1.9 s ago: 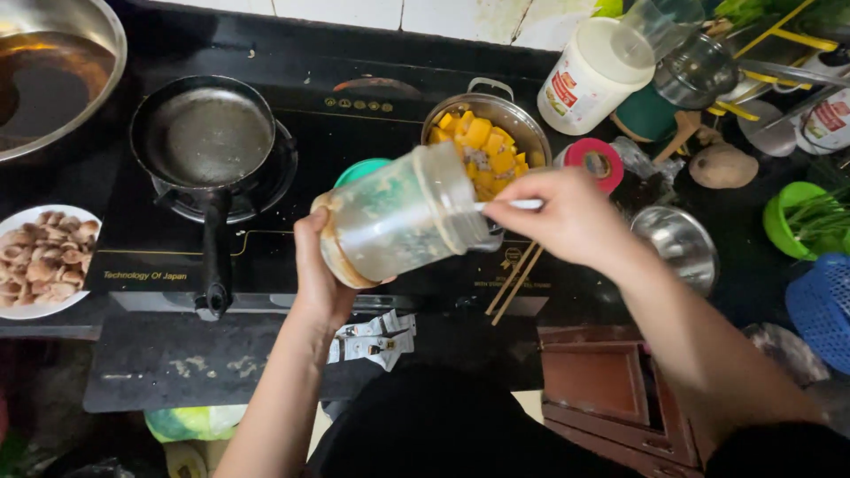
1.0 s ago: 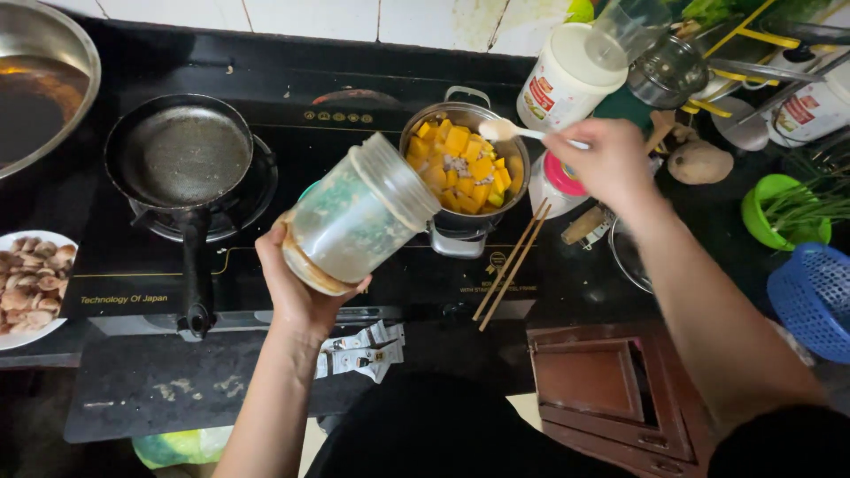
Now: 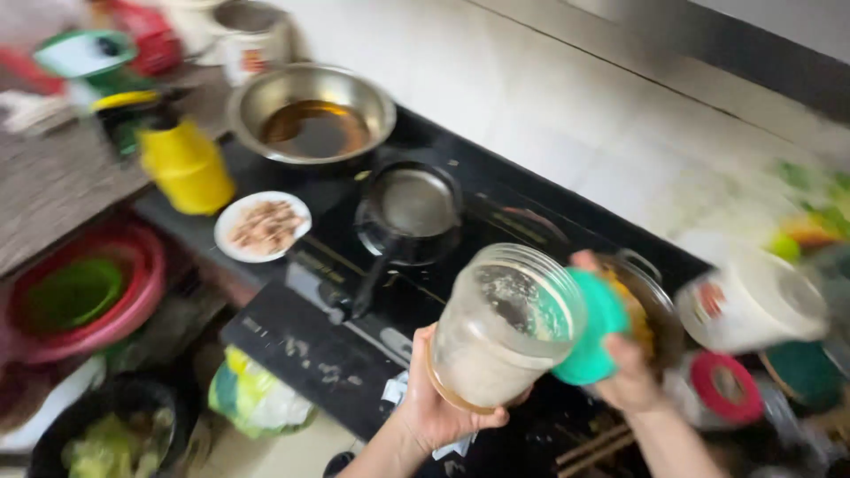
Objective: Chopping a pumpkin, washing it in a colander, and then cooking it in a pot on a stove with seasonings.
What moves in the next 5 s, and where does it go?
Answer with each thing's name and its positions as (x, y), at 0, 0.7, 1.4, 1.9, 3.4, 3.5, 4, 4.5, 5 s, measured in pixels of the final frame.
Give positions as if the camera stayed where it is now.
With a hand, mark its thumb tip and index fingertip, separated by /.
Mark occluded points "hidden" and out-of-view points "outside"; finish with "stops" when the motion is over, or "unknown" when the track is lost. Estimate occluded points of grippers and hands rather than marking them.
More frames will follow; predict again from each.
stained clear jar of beige seasoning: (502, 329) (300, 150) outside outside hidden hidden hidden hidden hidden
green jar lid: (588, 327) (294, 48) outside outside hidden hidden hidden hidden hidden
small white plastic spoon: (485, 259) (289, 143) outside hidden hidden hidden hidden hidden hidden
clear jar of white seasoning: hidden hidden hidden hidden (692, 379) (696, 378) (727, 402) (497, 362) (440, 357)
pink jar lid: (725, 388) hidden hidden hidden (713, 360) (717, 358) (834, 428) (562, 384) (527, 380)
left hand: (445, 326)/(510, 336) (271, 225)/(238, 159) outside outside (529, 385)/(540, 371) (528, 392)/(540, 379) (626, 463)/(604, 341) (444, 329)/(481, 337) (392, 316)/(435, 334)
right hand: (604, 358)/(591, 251) (372, 169)/(417, 98) outside outside (677, 365)/(727, 351) (691, 364)/(719, 359) (843, 436)/(820, 393) (583, 427)/(589, 328) (497, 413)/(497, 391)

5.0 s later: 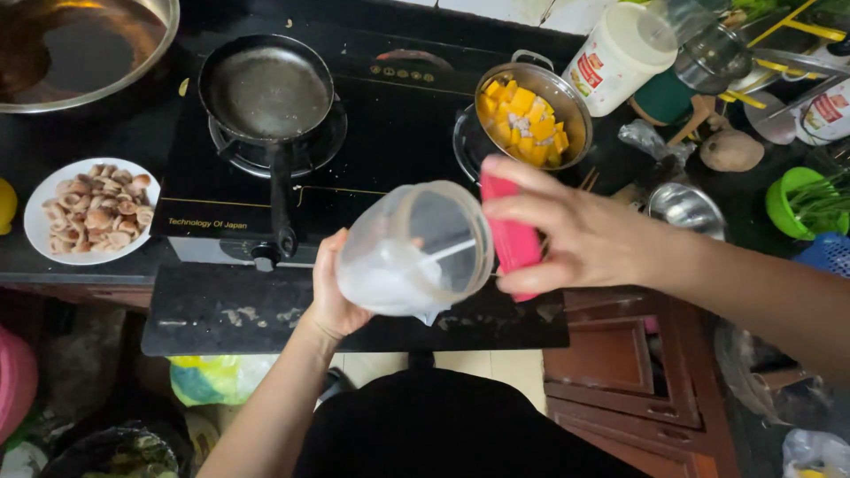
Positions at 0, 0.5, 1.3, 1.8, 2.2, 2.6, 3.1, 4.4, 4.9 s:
clear jar of white seasoning: (413, 250) (411, 248) (424, 232) (444, 200) (467, 129) (449, 147) (437, 202) hidden hidden
pink jar lid: (511, 228) (406, 208) (406, 208) (406, 208) (406, 208) (406, 208) (459, 170) hidden hidden
white plastic spoon: (442, 254) (444, 251) (455, 231) (494, 187) (577, 91) (580, 83) (455, 198) hidden hidden
left hand: (341, 236)/(391, 230) (335, 217)/(380, 224) (360, 191)/(397, 212) (381, 167)/(411, 189) (407, 110)/(434, 135) (393, 127)/(414, 153) (371, 205)/(438, 207) outside unknown
right hand: (501, 273)/(504, 257) (503, 222)/(488, 191) (481, 238)/(476, 224) (517, 195)/(513, 203) (627, 93)/(638, 114) (615, 103)/(619, 97) (524, 228)/(462, 159) unknown

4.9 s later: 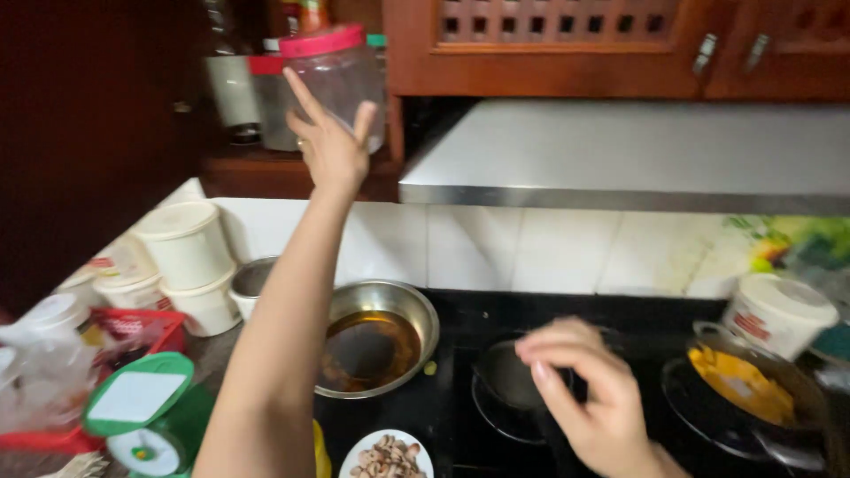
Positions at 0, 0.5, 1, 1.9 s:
right hand: (535, 369)/(528, 361) outside/(835, 477) outside outside

